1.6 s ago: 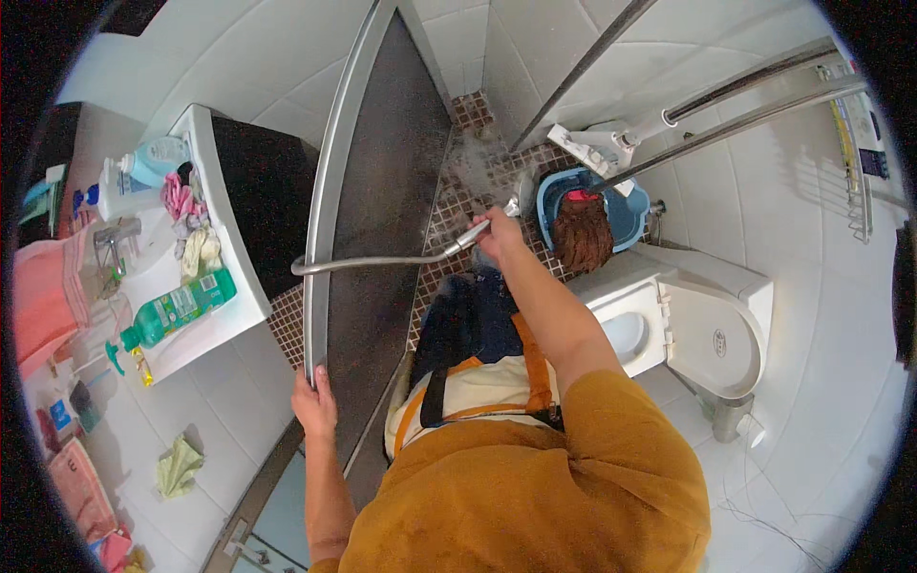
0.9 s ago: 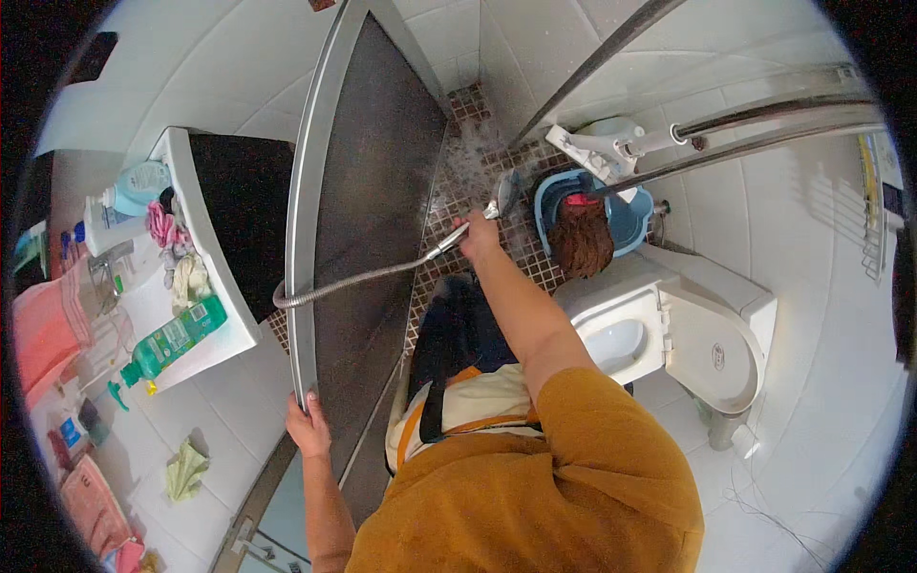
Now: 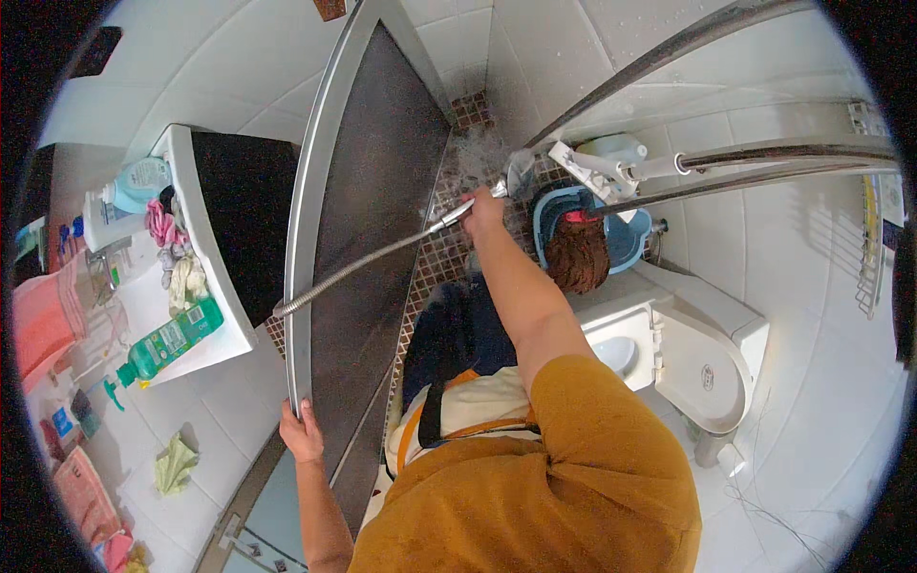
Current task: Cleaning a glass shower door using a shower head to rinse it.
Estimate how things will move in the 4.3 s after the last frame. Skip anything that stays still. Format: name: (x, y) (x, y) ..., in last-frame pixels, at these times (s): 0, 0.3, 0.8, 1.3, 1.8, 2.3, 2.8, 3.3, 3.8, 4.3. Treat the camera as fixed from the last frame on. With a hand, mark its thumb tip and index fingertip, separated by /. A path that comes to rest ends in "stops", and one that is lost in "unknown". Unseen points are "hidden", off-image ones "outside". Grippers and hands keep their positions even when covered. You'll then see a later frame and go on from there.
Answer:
chrome handheld shower head with hose: (510, 183) (514, 164) (515, 157) (510, 141) (519, 163) (528, 210) (540, 223) (519, 211) (507, 194) (489, 204)
silver-framed dark screen door panel: (358, 246) (358, 243) (358, 242) (358, 243) (367, 255) (379, 292) (382, 322) (372, 312) (363, 289) (363, 286)
left hand: (305, 401)/(291, 398) (302, 402)/(295, 401) (305, 401)/(299, 404) (304, 402)/(297, 400) (322, 407)/(314, 413) (349, 456)/(340, 462) (357, 461)/(345, 458) (353, 441)/(337, 429) (326, 414)/(317, 417) (323, 414)/(314, 419)
right hand: (475, 188)/(481, 187) (478, 168)/(487, 168) (478, 165)/(489, 164) (472, 150)/(486, 151) (486, 176)/(499, 174) (495, 236)/(510, 221) (511, 245)/(519, 244) (491, 240)/(502, 233) (470, 224)/(480, 219) (454, 233)/(466, 227)

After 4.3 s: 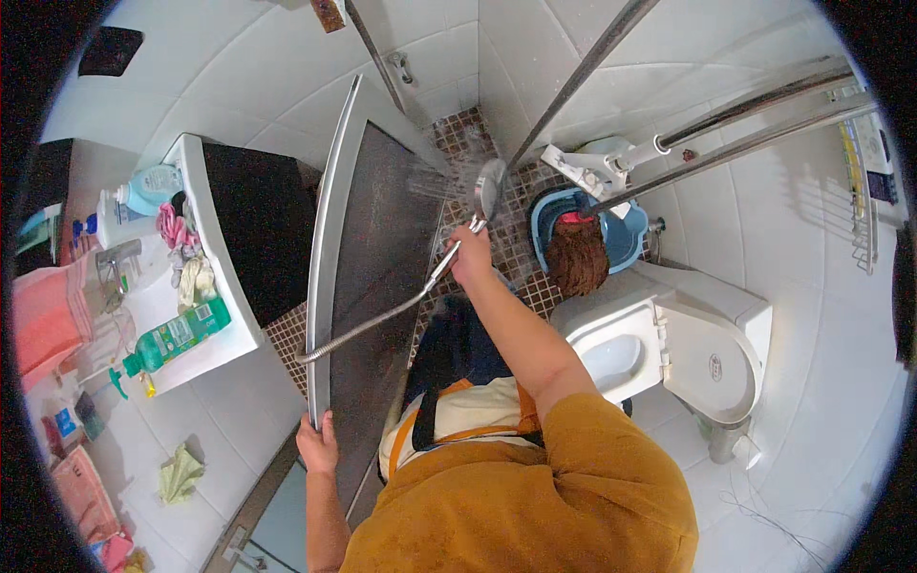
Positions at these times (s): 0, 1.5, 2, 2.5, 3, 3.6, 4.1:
chrome handheld shower head with hose: (486, 203) (489, 168) (483, 156) (509, 181) (524, 185) stops
right hand: (453, 232)/(465, 227) (452, 198)/(464, 196) (445, 191)/(457, 188) (470, 204)/(484, 201) (491, 198)/(501, 198) (491, 203)/(506, 200) (495, 204)/(509, 201)

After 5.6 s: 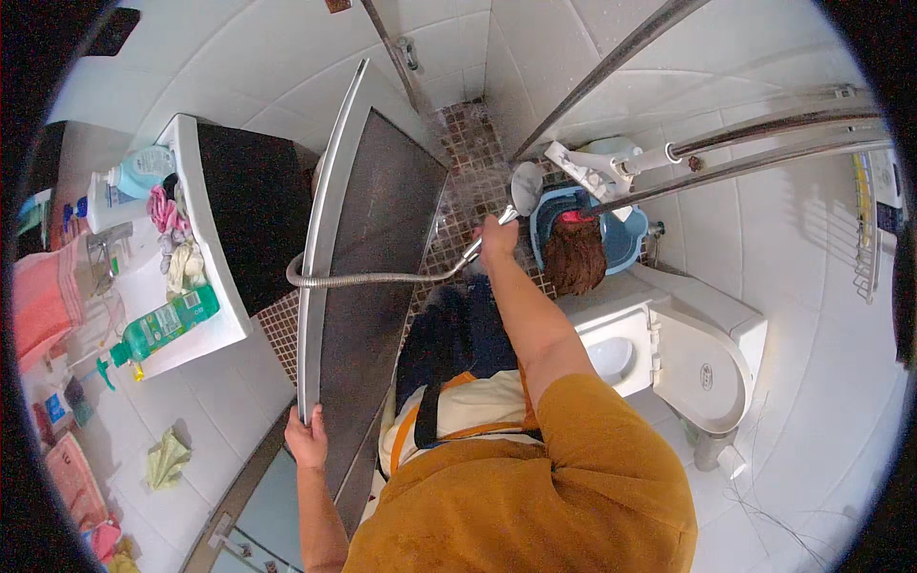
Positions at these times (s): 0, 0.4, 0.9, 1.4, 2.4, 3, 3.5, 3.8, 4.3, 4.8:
chrome handheld shower head with hose: (520, 199) (518, 203) (525, 202) (520, 224) (502, 207) (486, 192) (450, 178) (437, 182) (409, 259) (431, 307)
silver-framed dark screen door panel: (361, 272) (360, 274) (360, 272) (360, 271) (360, 272) (358, 271) (354, 273) (354, 275) (354, 284) (350, 319)
left hand: (317, 406)/(309, 412) (316, 408)/(309, 414) (315, 406)/(308, 415) (316, 407)/(310, 414) (314, 407)/(309, 414) (313, 406)/(307, 411) (316, 406)/(308, 410) (316, 404)/(306, 408) (315, 403)/(307, 403) (316, 398)/(302, 392)
right hand: (488, 216)/(499, 215) (487, 217)/(500, 219) (492, 214)/(503, 216) (491, 228)/(498, 232) (471, 226)/(480, 226) (459, 222)/(468, 215) (425, 229)/(434, 220) (414, 235)/(429, 226) (393, 321)/(404, 309) (400, 353)/(412, 344)

